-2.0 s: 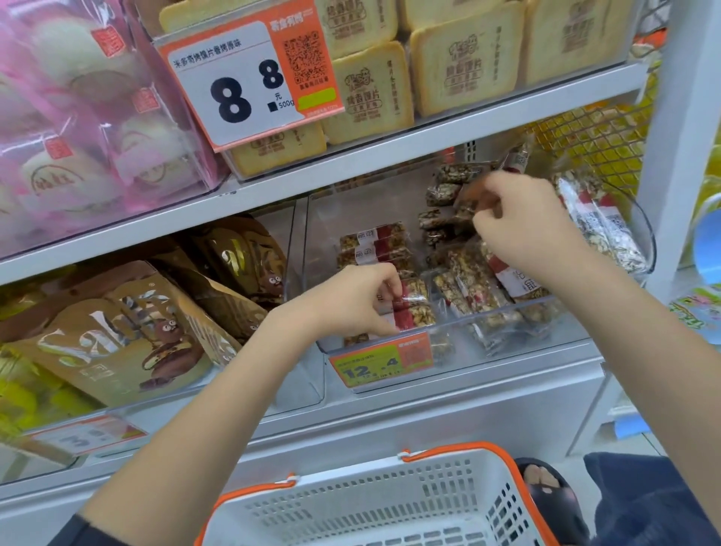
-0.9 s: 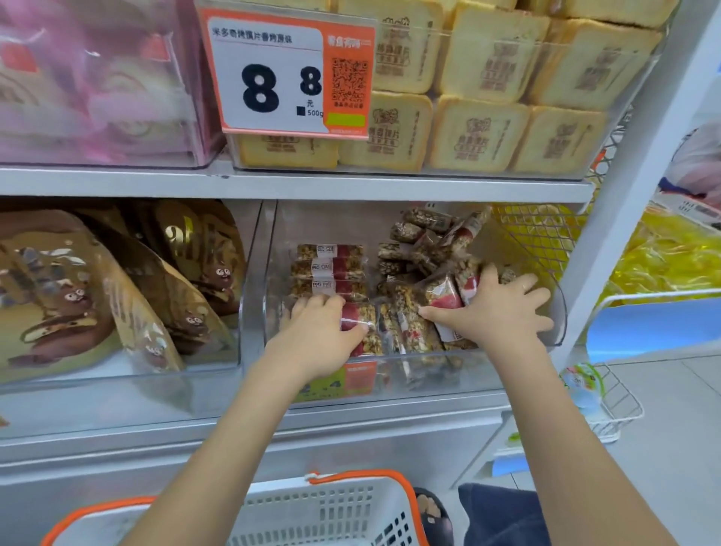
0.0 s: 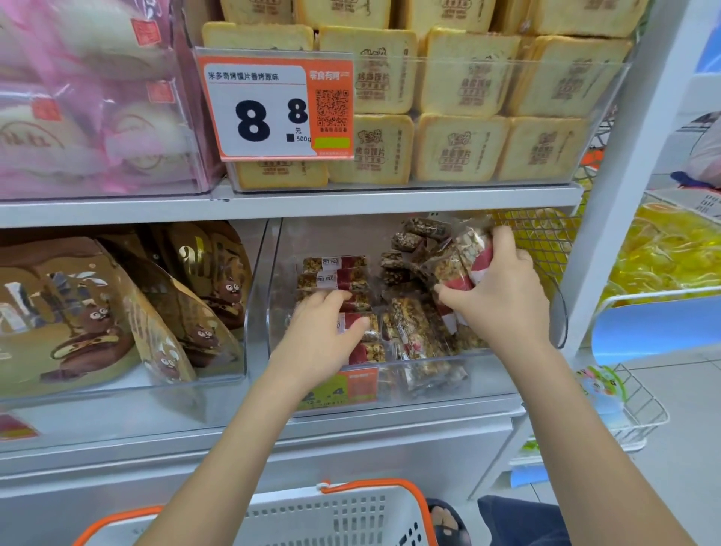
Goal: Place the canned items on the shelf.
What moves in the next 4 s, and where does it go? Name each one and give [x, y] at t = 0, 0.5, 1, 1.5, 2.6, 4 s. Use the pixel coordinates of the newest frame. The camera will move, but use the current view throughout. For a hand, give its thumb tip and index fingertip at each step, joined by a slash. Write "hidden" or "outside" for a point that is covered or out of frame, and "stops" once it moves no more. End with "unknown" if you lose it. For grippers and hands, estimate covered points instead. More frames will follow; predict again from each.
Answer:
bunch of wrapped nut bars: [462, 259] [331, 278] [314, 252] [327, 259] [327, 259] hidden
left hand: [365, 310]/[351, 284] [338, 287]/[321, 238] [335, 284]/[342, 257] [417, 332]/[412, 325] [364, 312]/[352, 269] [306, 258]/[304, 282]
right hand: [434, 285]/[483, 243] [319, 223]/[334, 247] [429, 281]/[486, 250] [401, 336]/[464, 266] [418, 265]/[427, 261] [353, 261]/[373, 231]

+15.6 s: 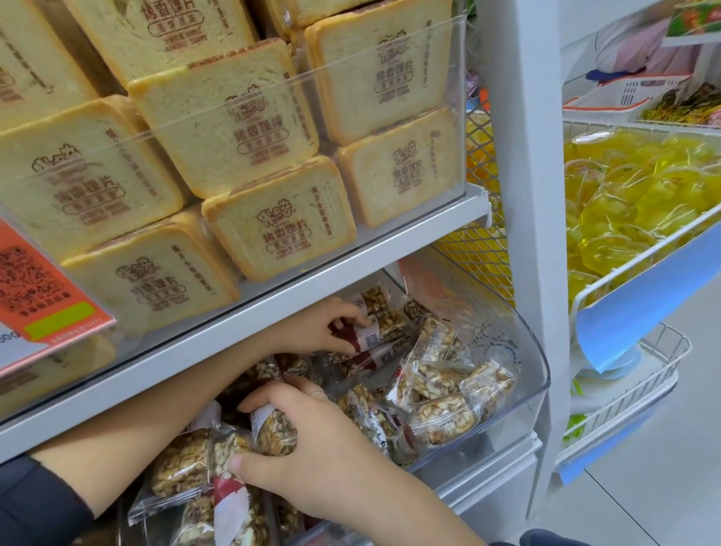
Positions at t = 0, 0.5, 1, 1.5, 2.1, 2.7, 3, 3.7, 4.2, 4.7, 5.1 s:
pair of wrapped nut bars: [250, 473] [259, 480] [252, 513] [251, 509] [251, 527] [254, 533] [248, 533] [251, 441] [272, 412] hidden hidden
wrapped nut bar with red and white label: [372, 422] [372, 422] [372, 422] [372, 422] [359, 422] [345, 377] [350, 401] [270, 370] hidden hidden hidden
handful of wrapped nut bars: hidden hidden hidden hidden hidden hidden hidden [424, 377] [424, 377] [424, 377] [392, 391]
right hand: [228, 449]/[237, 406] [230, 452]/[286, 357] [227, 490]/[258, 435] [237, 512]/[257, 463] [241, 499]/[216, 440] [251, 494]/[213, 483] [219, 508]/[214, 485] [240, 374]/[284, 327] [265, 351]/[253, 366] [354, 468]/[372, 352] [372, 447]/[362, 363]

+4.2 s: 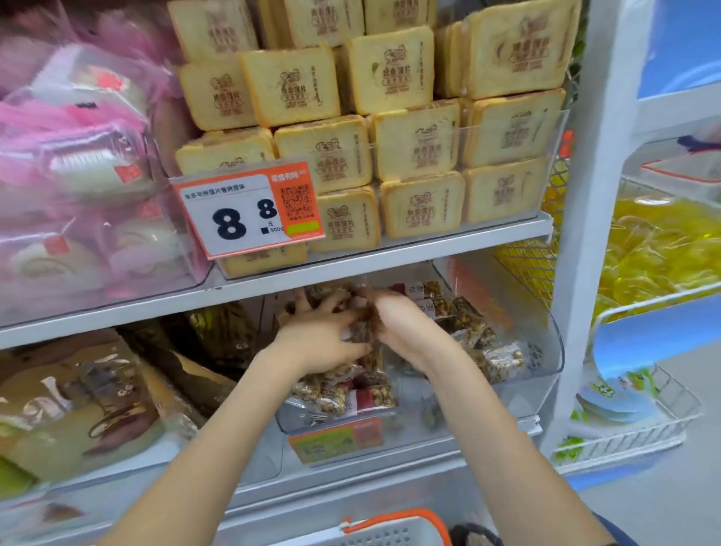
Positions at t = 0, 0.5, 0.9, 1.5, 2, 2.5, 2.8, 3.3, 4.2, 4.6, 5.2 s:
handful of wrapped nut bars: [479, 351] [479, 351] [433, 356] [431, 307] [412, 297] [392, 305] [370, 319] [370, 319] [370, 319] hidden hidden
wrapped nut bar with red and white label: hidden hidden hidden hidden [421, 338] [421, 338] [421, 342] [432, 318] [438, 325] [408, 294] [408, 307]
wrapped nut bar with red and white label: hidden hidden hidden hidden hidden hidden hidden [441, 359] [441, 359] [441, 359] [426, 342]
left hand: [374, 345]/[372, 304] [367, 340]/[368, 304] [372, 333]/[370, 297] [370, 335]/[371, 299] stops
right hand: [359, 293]/[347, 301] [408, 383]/[430, 319] [411, 388]/[414, 330] [429, 273]/[453, 266] [421, 309]/[479, 276] [449, 311]/[433, 303] [441, 381]/[427, 326] [444, 333]/[446, 336] [460, 317]/[444, 305] [427, 305]/[418, 263] [451, 359]/[439, 321]

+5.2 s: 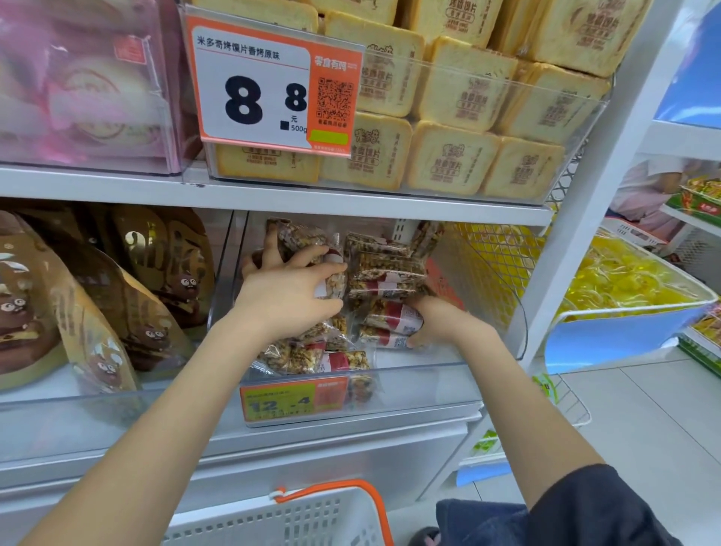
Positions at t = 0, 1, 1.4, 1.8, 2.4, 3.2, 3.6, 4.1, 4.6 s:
wrapped nut bar with red and white label: hidden hidden hidden [440, 312] [440, 312] [401, 349] [406, 353] stops
wrapped nut bar with red and white label: hidden hidden hidden [336, 276] [348, 283] [347, 284] [348, 285] [434, 279] [400, 353]
left hand: [341, 293]/[349, 256] [341, 294]/[347, 255] [341, 298]/[343, 246] [340, 298]/[342, 253] [337, 300]/[353, 274] [339, 302]/[352, 274] [338, 302]/[353, 274] [336, 300]/[334, 267] [337, 302]/[335, 270]
right hand: [411, 339]/[403, 302] [364, 341]/[369, 338] [356, 296]/[362, 287] [426, 256]/[412, 232] [416, 268]/[420, 240] [416, 353]/[402, 327] [385, 304]/[392, 287] [423, 298]/[460, 274] [430, 324]/[387, 286]

